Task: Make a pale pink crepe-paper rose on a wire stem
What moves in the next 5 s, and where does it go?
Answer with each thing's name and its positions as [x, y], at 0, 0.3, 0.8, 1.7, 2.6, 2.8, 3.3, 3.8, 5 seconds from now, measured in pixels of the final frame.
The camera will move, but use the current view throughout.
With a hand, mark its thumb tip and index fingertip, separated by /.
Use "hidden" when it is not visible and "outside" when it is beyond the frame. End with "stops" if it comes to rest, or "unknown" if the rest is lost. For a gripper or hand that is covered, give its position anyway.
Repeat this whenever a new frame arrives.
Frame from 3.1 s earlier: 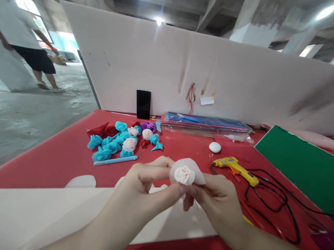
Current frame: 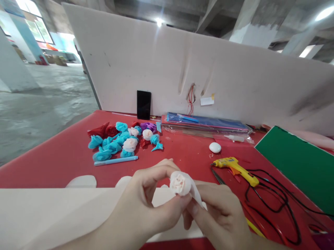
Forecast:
pale pink crepe-paper rose on wire stem: [181, 183] [176, 190] [172, 199] [171, 209] [193, 175] [191, 179] [193, 194] [190, 188] [184, 183]
left hand: [188, 192]/[188, 203] [184, 200]/[182, 204] [172, 203]/[177, 206] [174, 220]/[172, 207] [178, 175]/[174, 179] [185, 189]/[179, 184] [157, 194]/[174, 209] [165, 190]/[181, 206] [173, 191]/[170, 200]
right hand: [181, 200]/[192, 234] [188, 204]/[188, 236] [187, 208]/[190, 239] [188, 208]/[188, 231] [190, 199]/[199, 225] [192, 207]/[203, 234] [196, 207]/outside [182, 213]/[183, 249] [181, 190]/[167, 233]

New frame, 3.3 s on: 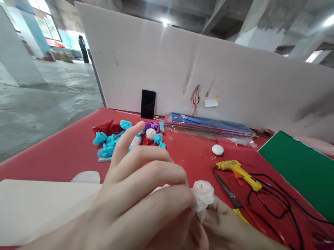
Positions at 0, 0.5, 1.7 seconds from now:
pale pink crepe-paper rose on wire stem: [202, 194] [200, 188] [193, 183]
left hand: [167, 192]/[187, 207] [174, 189]/[193, 205] [183, 190]/[180, 199]
right hand: [208, 207]/outside [194, 212]/[191, 249] [191, 190]/[175, 231]

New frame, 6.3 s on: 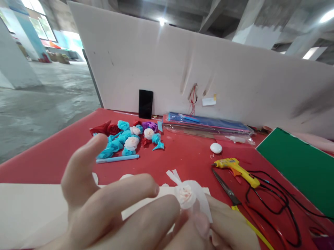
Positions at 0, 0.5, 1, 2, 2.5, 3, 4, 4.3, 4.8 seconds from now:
pale pink crepe-paper rose on wire stem: hidden hidden [192, 180] [196, 190] [192, 189] [196, 188] [189, 181] [187, 180] [198, 180]

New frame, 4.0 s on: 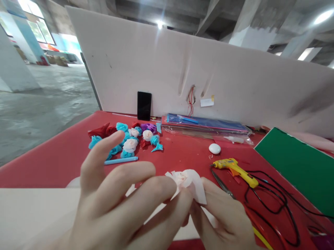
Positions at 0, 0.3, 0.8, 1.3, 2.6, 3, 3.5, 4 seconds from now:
pale pink crepe-paper rose on wire stem: [186, 182] [184, 182] [194, 181] [191, 184] [193, 188] [194, 187] [192, 184] [189, 182]
right hand: [181, 198]/[184, 231] [181, 195]/[185, 228] [188, 194]/[181, 224] unknown

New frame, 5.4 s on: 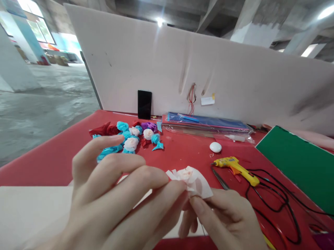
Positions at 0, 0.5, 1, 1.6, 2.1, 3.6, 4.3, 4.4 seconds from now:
pale pink crepe-paper rose on wire stem: [190, 180] [193, 181] [193, 181] [195, 174] [187, 178] [191, 175] [195, 173] [195, 171]
left hand: [175, 180]/[172, 191] [187, 187]/[184, 196] [174, 183]/[179, 202] [190, 191]/[186, 191] [183, 183]/[183, 192] [190, 180]/[187, 190] [191, 191]/[180, 193] [194, 187]/[182, 195]
right hand: [185, 199]/[174, 221] [187, 197]/[183, 225] [186, 196]/[188, 230] [198, 185]/[193, 201] [198, 182]/[190, 192] [196, 186]/[191, 206] [193, 184]/[191, 207] [191, 184]/[189, 215]

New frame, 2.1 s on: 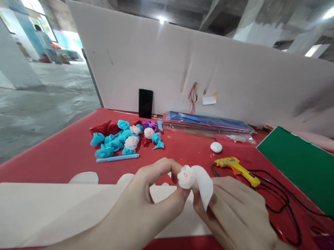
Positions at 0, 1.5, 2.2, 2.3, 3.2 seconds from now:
pale pink crepe-paper rose on wire stem: [188, 178] [193, 175] [197, 173] [198, 170] [196, 179]
left hand: [185, 183]/[185, 192] [192, 180]/[189, 190] [193, 191]/[182, 193] [196, 187]/[184, 195] [195, 191]/[179, 187]
right hand: [201, 182]/[192, 192] [198, 186]/[193, 206] [195, 184]/[193, 208] [193, 184]/[191, 215] [186, 196]/[178, 224]

